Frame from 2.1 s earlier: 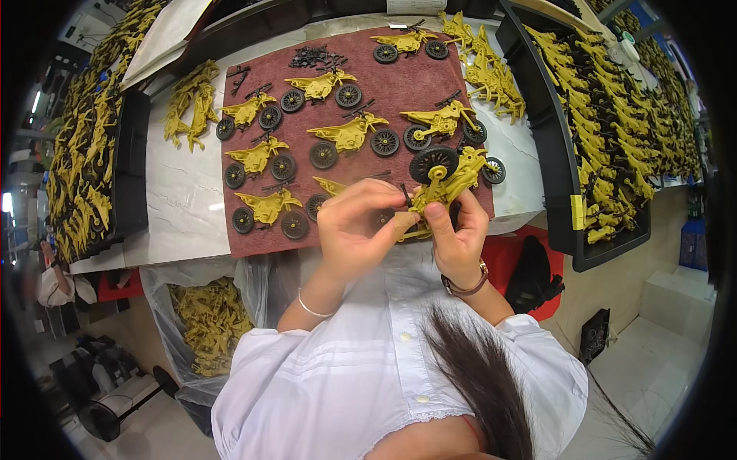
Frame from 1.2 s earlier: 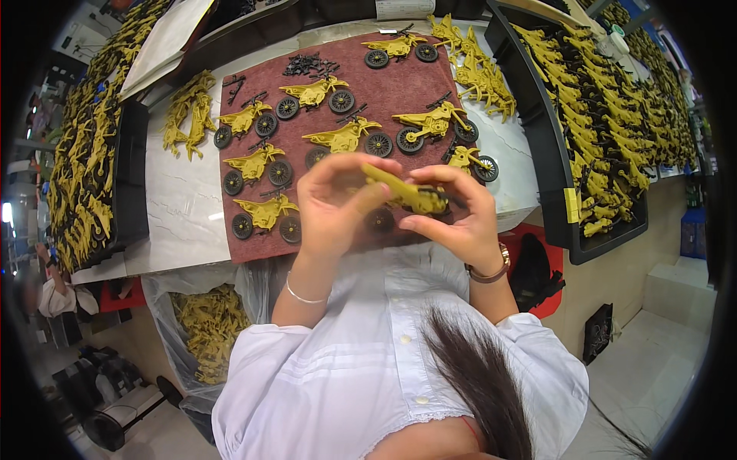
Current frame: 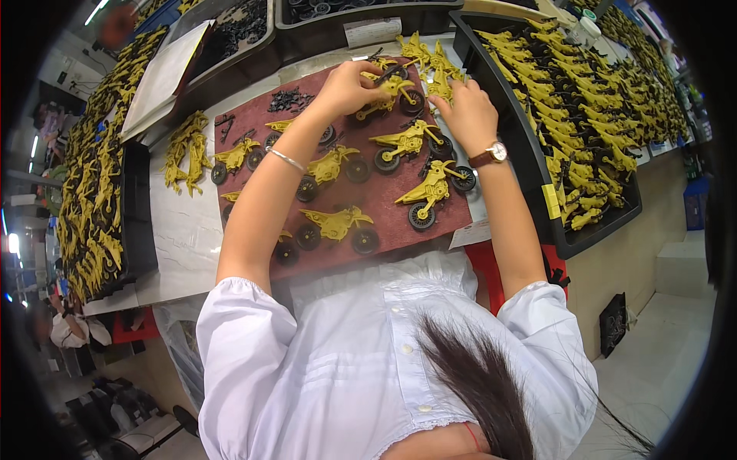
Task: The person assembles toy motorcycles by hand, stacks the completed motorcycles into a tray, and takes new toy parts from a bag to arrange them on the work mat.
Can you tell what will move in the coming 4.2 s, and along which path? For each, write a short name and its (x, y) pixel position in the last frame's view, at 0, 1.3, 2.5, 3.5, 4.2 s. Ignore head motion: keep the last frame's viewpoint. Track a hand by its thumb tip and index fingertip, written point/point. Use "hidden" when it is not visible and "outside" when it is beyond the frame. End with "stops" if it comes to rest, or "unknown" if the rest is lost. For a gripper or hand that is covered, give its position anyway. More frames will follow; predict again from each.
yellow toy motorcycle: (383, 64) (377, 60) (373, 174) (403, 209) (398, 193)
yellow motorcycle body half: (443, 87) (405, 126) (381, 162) (408, 211) hidden
left hand: (386, 98)/(377, 75) (361, 52)/(353, 48) (327, 157)/(363, 144) (392, 218)/(391, 196) (387, 216)/(387, 207)
right hand: (435, 99)/(453, 91) (421, 129)/(422, 116) (412, 169)/(406, 144) (431, 203)/(429, 193) (413, 217)/(414, 182)

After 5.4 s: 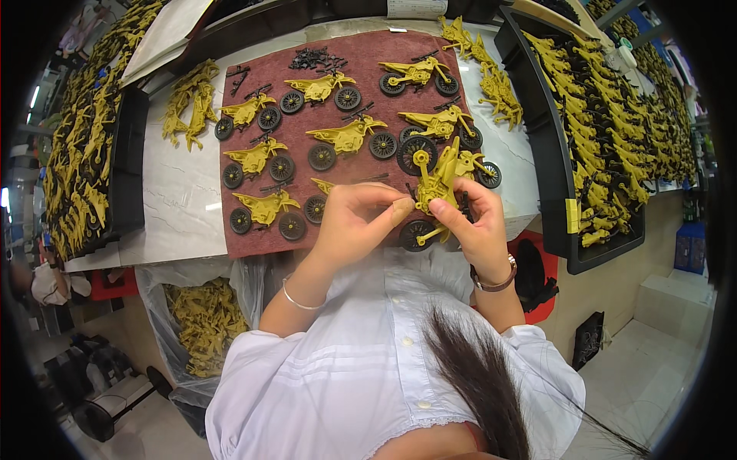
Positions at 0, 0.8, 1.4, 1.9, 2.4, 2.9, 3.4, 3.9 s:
yellow toy motorcycle: (436, 187) (432, 190) (418, 198) (416, 201) (418, 182) (445, 136) (413, 41) (393, 42)
yellow motorcycle body half: hidden hidden hidden hidden hidden (523, 93) (523, 93) (501, 82)
left hand: (405, 210)/(407, 206) (400, 215)/(402, 211) (413, 207)/(409, 163) (387, 200)/(384, 162) (392, 201)/(397, 172) (446, 149)/(469, 116) (415, 55)/(415, 32) (381, 42)/(380, 23)
right hand: (430, 207)/(428, 191) (423, 210)/(422, 193) (410, 222)/(415, 198) (435, 224)/(444, 191) (436, 206)/(445, 174) (479, 164)/(481, 132) (498, 92)/(507, 83) (489, 102)/(500, 98)

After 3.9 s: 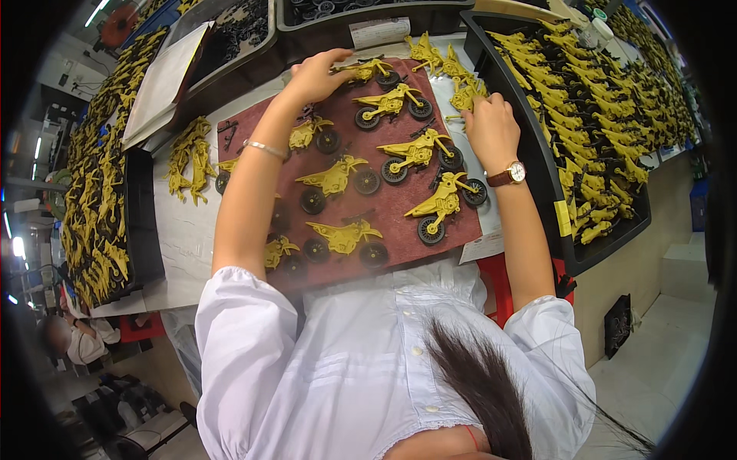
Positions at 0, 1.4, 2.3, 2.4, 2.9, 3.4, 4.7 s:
yellow toy motorcycle: (305, 135) (298, 132) (361, 216) (360, 219) (381, 226) (378, 225) (398, 209)
yellow motorcycle body half: (468, 97) (421, 141) (326, 243) (326, 244) (348, 255) (350, 252) hidden
left hand: (353, 76)/(349, 55) (259, 130)/(274, 122) (335, 207)/(353, 194) (347, 215)/(353, 195) (361, 241)/(364, 211) (358, 234)/(361, 213) (382, 241)/(377, 223)
right hand: (467, 114)/(477, 108) (456, 138)/(456, 113) (404, 216)/(379, 205) (405, 220)/(381, 206) (405, 231)/(395, 200) (402, 232)/(394, 200) (411, 237)/(414, 196)

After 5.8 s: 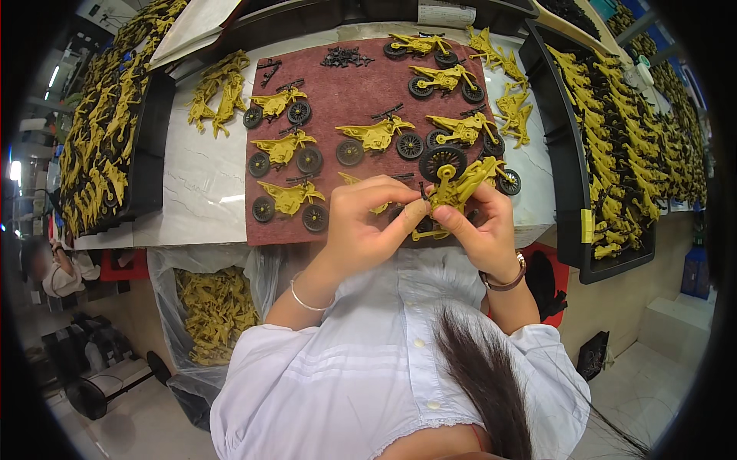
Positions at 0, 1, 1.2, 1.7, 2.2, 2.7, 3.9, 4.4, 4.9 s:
yellow toy motorcycle: (455, 190) (441, 179) (450, 171) (451, 185) (458, 184) (446, 193) (423, 185) (365, 76) (360, 85)
left hand: (420, 209)/(418, 202) (406, 190)/(405, 180) (413, 182)/(414, 174) (420, 188)/(425, 165) (418, 186)/(422, 167) (425, 209)/(430, 172) (390, 184)/(400, 160) (355, 72)/(353, 63) (347, 135)/(342, 119)
right hand: (435, 216)/(433, 183) (423, 197)/(425, 173) (430, 189)/(433, 164) (440, 199)/(431, 173) (439, 202)/(435, 172) (421, 223)/(426, 197) (445, 210)/(450, 180) (511, 111)/(527, 104) (526, 120)/(534, 113)

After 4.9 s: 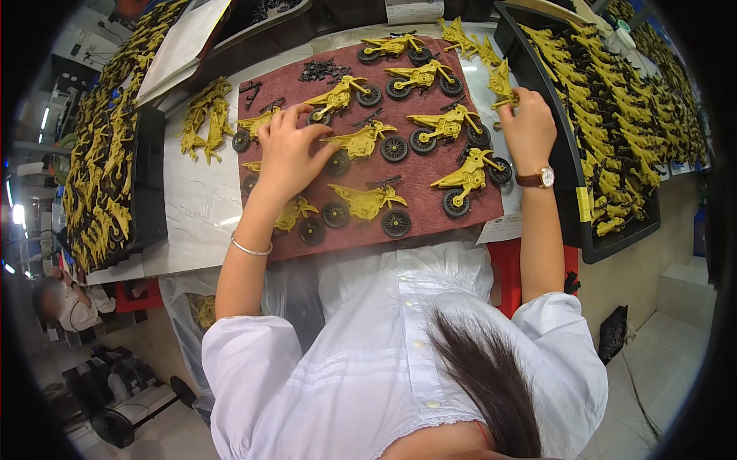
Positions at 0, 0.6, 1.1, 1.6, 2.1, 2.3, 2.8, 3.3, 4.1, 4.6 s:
yellow toy motorcycle: (360, 143) (364, 136) (392, 167) (398, 179) (413, 186) (416, 192) (415, 190) (432, 182) (428, 188) (425, 191)
yellow motorcycle body half: (502, 85) (467, 104) (392, 161) (387, 181) (397, 193) (401, 198) (399, 197) hidden hidden hidden
left hand: (332, 148)/(325, 133) (337, 131)/(335, 131) (332, 151)/(368, 146) (367, 167)/(383, 160) (397, 194)/(399, 167) (399, 201)/(403, 175) (397, 189)/(401, 160) (402, 207)/(403, 197) (399, 209)/(396, 206) (403, 205)/(401, 177)
right hand: (509, 106)/(516, 97) (495, 119)/(491, 104) (450, 167)/(435, 151) (448, 180)/(429, 167) (439, 192)/(438, 150) (434, 203)/(429, 174) (435, 200)/(428, 171) (426, 209)/(418, 174) (416, 214)/(411, 183) (416, 215)/(413, 187)

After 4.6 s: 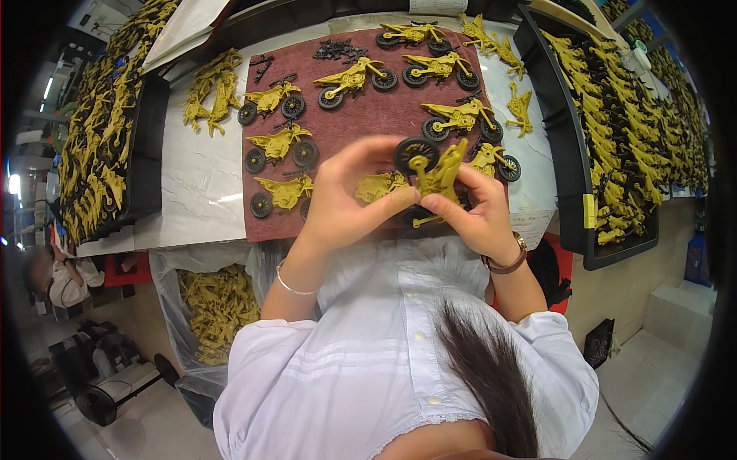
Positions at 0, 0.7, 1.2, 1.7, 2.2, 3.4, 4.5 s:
yellow toy motorcycle: (439, 178) (410, 156) (400, 153) (401, 131) (363, 112) (361, 119) (361, 119)
yellow toy motorcycle: (375, 187) (375, 187) (375, 187) (375, 187) (375, 187) (383, 178) (413, 188)
yellow motorcycle body half: (519, 108) (519, 108) (519, 108) (519, 108) (519, 115) (436, 148) (413, 186)
left hand: (415, 190)/(416, 161) (381, 149)/(374, 123) (391, 179)/(385, 145) (396, 153)/(403, 124) (368, 130)/(360, 101) (339, 150)/(365, 150) (396, 186)/(400, 163)
right hand: (426, 202)/(426, 173) (437, 179)/(443, 149) (436, 172)/(443, 128) (510, 119)/(522, 102) (523, 125)/(532, 121) (456, 171)/(463, 150) (431, 195)/(442, 149)

